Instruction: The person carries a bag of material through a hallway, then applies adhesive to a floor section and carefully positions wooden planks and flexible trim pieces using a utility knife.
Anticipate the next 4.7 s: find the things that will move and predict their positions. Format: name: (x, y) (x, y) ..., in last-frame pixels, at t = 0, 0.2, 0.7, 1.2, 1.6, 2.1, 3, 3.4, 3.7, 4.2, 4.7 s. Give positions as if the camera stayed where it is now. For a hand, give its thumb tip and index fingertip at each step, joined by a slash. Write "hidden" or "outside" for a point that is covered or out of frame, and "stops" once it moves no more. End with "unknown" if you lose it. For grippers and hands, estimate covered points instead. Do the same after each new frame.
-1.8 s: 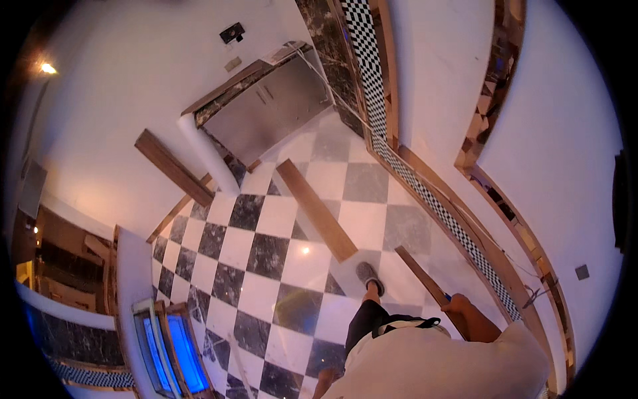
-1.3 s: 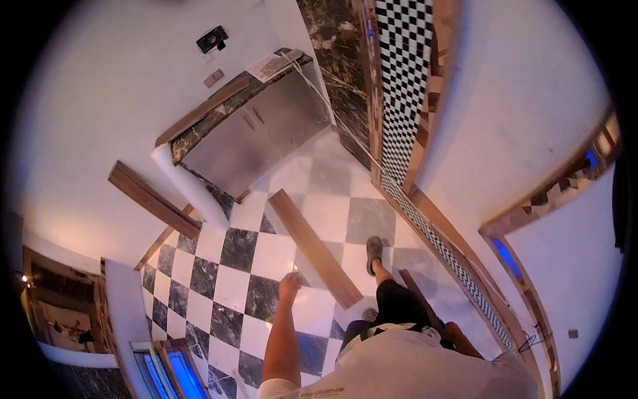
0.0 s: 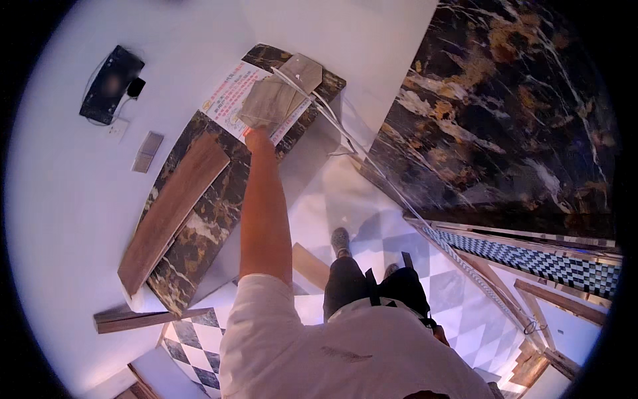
narrow wooden trim strips: (411, 267) (397, 267) (416, 315) (419, 276) (418, 217) (411, 200) (388, 144) (385, 108) (368, 116) (347, 122) (352, 115)
blue utility knife: hidden hidden hidden hidden (384, 220) (375, 200) (344, 164) (344, 129) (349, 115) (334, 111) (338, 110)
grey-brown plank offcut with clipped corner: (291, 88) (289, 85) (264, 99) (287, 85) (289, 86) (284, 75) (273, 88) (270, 99) (289, 98) (274, 101) (174, 211)
small square offcut with red-brown back: (265, 104) (264, 99) (242, 115) (263, 100) (266, 98) (261, 87) (250, 102) (250, 112) (266, 108) (255, 111) (170, 231)
white electrical cable: (334, 120) (334, 120) (334, 120) (334, 120) (334, 120) (334, 120) (342, 128) (352, 99) (356, 89) (335, 84) (340, 96)
left hand: (261, 125)/(260, 129) (263, 120)/(256, 122) (263, 115)/(257, 120) (265, 116)/(254, 118) (265, 119)/(255, 122) (260, 119)/(256, 118) (270, 124)/(265, 125) (281, 120)/(281, 122) (293, 114)/(293, 117) (285, 119)/(276, 124) (217, 248)/(219, 246)
right hand: (422, 328)/(430, 330) (414, 331)/(422, 333) (415, 334)/(424, 334) (419, 288)/(426, 280) (397, 215)/(401, 214) (383, 199)/(386, 197) (359, 157)/(360, 154) (347, 128)/(353, 118) (359, 123)/(355, 111) (344, 122)/(339, 112) (348, 119)/(344, 110)

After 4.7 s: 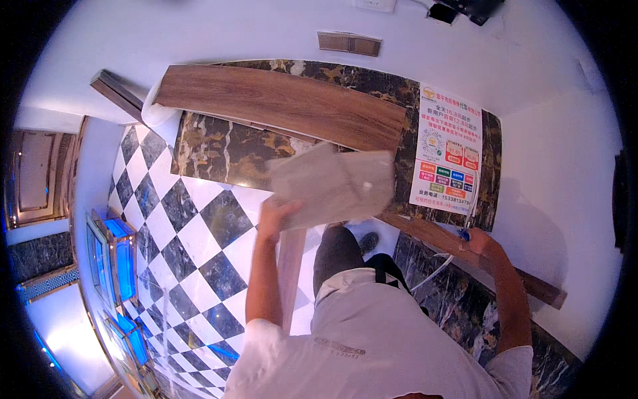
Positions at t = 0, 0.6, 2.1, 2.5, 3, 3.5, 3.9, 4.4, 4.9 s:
narrow wooden trim strips: (464, 249) (455, 238) (480, 258) (487, 260) (489, 250) (476, 256) (449, 291) (357, 366) (268, 373)
blue utility knife: (464, 235) (466, 228) (469, 235) (472, 233) (470, 224) (460, 229) (446, 276) (367, 364) (289, 363)
grey-brown plank offcut with clipped corner: (344, 187) (268, 180) stops
small square offcut with red-brown back: (307, 182) (230, 177) (237, 177) (237, 177) (237, 177) (237, 177) (237, 177) (237, 177) (218, 199)
stack of long brown floor planks: (287, 103) (287, 103) (335, 147) (373, 153) (398, 147) (404, 147) (397, 150) stops
white electrical cable: (469, 214) (472, 205) (467, 215) (469, 215) (469, 205) (454, 207) (424, 238) stops
left hand: (299, 206)/(295, 198) (215, 189)/(211, 186) (280, 136)/(282, 133) (325, 148)/(325, 143) (360, 150)/(359, 146) (362, 148)/(363, 151) (353, 159)/(350, 165) (232, 163)/(243, 134) (243, 166)/(259, 145)
right hand: (460, 249)/(464, 238) (465, 244)/(466, 233) (472, 253)/(476, 246) (474, 252)/(477, 244) (475, 244)/(478, 236) (466, 249)/(467, 241) (448, 296)/(454, 291) (351, 369)/(358, 372) (278, 364)/(281, 367)

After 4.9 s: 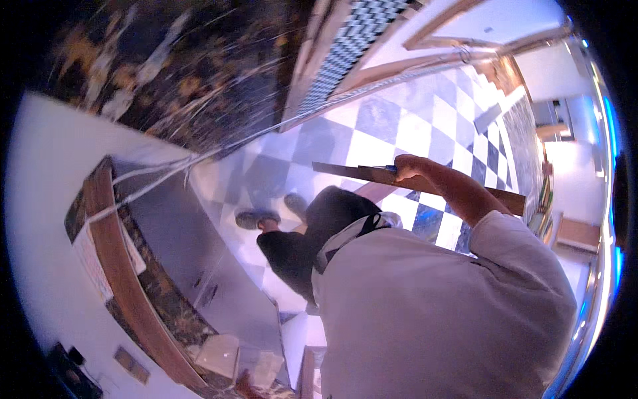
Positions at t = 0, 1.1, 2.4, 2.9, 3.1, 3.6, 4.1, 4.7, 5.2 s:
narrow wooden trim strips: (419, 184) (454, 258) (501, 160) (483, 133) (473, 134) (451, 141) (448, 140) (449, 131) (450, 122)
blue utility knife: (390, 169) (444, 267) (501, 179) (482, 146) (474, 147) (453, 157) (450, 153) (450, 144) (441, 130)
grey-brown plank offcut with clipped corner: (224, 357) (392, 215) (463, 101) (456, 94) (444, 96) (425, 101) stops
small square offcut with red-brown back: (259, 367) (383, 237) (463, 107) (458, 100) (445, 101) (425, 105) stops
left hand: (243, 344)/(223, 342) (346, 236)/(336, 227) (441, 108)/(436, 103) (441, 99)/(435, 97) (431, 100)/(425, 99) (414, 102)/(410, 101) (412, 102)/(406, 101) (406, 105)/(404, 101) (401, 111)/(401, 103)
right hand: (398, 181)/(401, 173) (442, 267)/(443, 272) (500, 174)/(500, 182) (481, 142)/(481, 149) (472, 143)/(473, 149) (451, 154)/(450, 159) (448, 150)/(449, 156) (447, 141)/(449, 145) (439, 129)/(441, 131)

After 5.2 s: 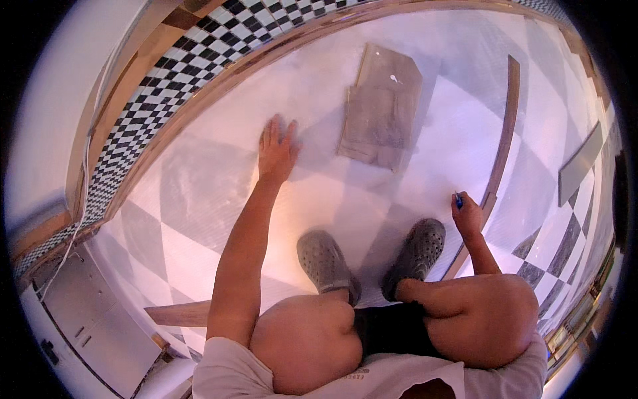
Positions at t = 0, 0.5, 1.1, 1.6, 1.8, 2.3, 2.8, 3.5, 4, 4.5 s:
blue utility knife: (459, 200) (425, 134) (428, 125) (458, 156) (493, 178) (522, 193) (437, 128) (410, 118) (410, 131) (399, 149)
grey-brown plank offcut with clipped corner: (382, 102) (382, 102) (387, 106) (418, 129) (448, 152) (490, 165) (397, 101) (389, 105) stops
small square offcut with red-brown back: (377, 118) (377, 118) (380, 122) (414, 144) (450, 171) (494, 177) (388, 112) (381, 119) (377, 120) (349, 122)
white foam underlay sheet: (334, 175) (328, 155) (327, 162) (344, 174) (359, 182) (375, 201) (395, 225) (353, 211) stops
left hand: (297, 148)/(292, 124) (262, 99)/(248, 89) (279, 124)/(274, 120) (305, 142)/(297, 129) (330, 157)/(323, 140) (362, 183)/(358, 164) (399, 238)/(394, 215) (375, 173)/(363, 170) (354, 150)/(338, 125) (314, 132)/(310, 123)
right hand: (451, 197)/(457, 201) (416, 137)/(423, 128) (412, 120)/(415, 124) (444, 151)/(444, 143) (483, 180)/(476, 164) (514, 196)/(503, 182) (425, 122)/(425, 123) (408, 126)/(414, 132) (405, 137)/(414, 138) (395, 155)/(403, 147)

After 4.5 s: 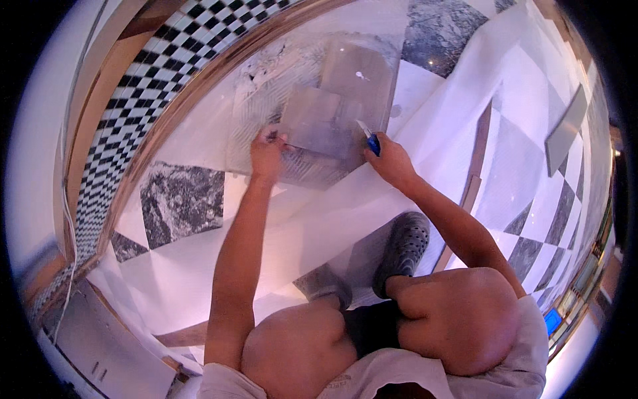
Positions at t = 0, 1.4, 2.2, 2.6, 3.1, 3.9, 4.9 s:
blue utility knife: (373, 144) (329, 128) (331, 172) (344, 177) (345, 179) (346, 177) (318, 98)
grey-brown plank offcut with clipped corner: (352, 100) (339, 101) stops
small square offcut with red-brown back: (317, 122) (269, 141) (208, 142) (268, 147) (266, 141) (250, 131) (224, 133)
left hand: (283, 138)/(278, 129) (299, 157)/(281, 120) (187, 152)/(179, 140) (238, 149)/(235, 140) (282, 142)/(273, 112) (258, 149)/(255, 108) (223, 140)/(210, 126)
right hand: (368, 150)/(377, 140) (324, 136)/(329, 125) (328, 178)/(331, 164) (338, 184)/(341, 170) (341, 186)/(343, 171) (342, 182)/(345, 167) (293, 129)/(279, 123)

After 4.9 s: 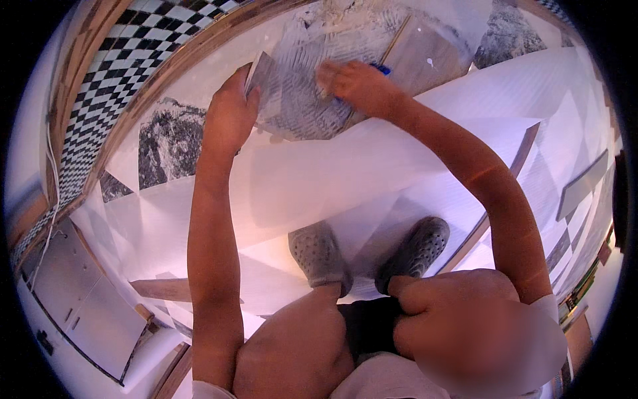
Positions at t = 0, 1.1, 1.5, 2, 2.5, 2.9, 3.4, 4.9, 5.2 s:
blue utility knife: (379, 70) (392, 110) (405, 102) (443, 88) (367, 29) (361, 63) (321, 54) (423, 34) (402, 61)
grey-brown plank offcut with clipped corner: (414, 65) (423, 76) (431, 77) (435, 103) (341, 62) (340, 84) (313, 87) (412, 101) (408, 97)
small square offcut with red-brown back: (259, 78) (295, 84) (273, 120) (357, 226) (358, 229) (359, 229) (360, 225) (355, 214) (352, 214)
white foam underlay sheet: (339, 180) (339, 180) (339, 180) (406, 215) (409, 216) (405, 216) (406, 209) (411, 194) (405, 192)
left hand: (259, 86)/(246, 66) (288, 98)/(286, 66) (278, 136)/(269, 116) (328, 243)/(337, 229) (333, 245)/(347, 230) (335, 244)/(349, 229) (341, 238)/(352, 226) (330, 227)/(342, 211) (332, 227)/(341, 211)
right hand: (341, 94)/(326, 84) (361, 143)/(353, 131) (375, 132)/(366, 126) (444, 89)/(434, 76) (377, 38)/(368, 25) (369, 77)/(367, 58) (330, 61)/(336, 44) (388, 62)/(385, 56) (360, 78)/(356, 70)

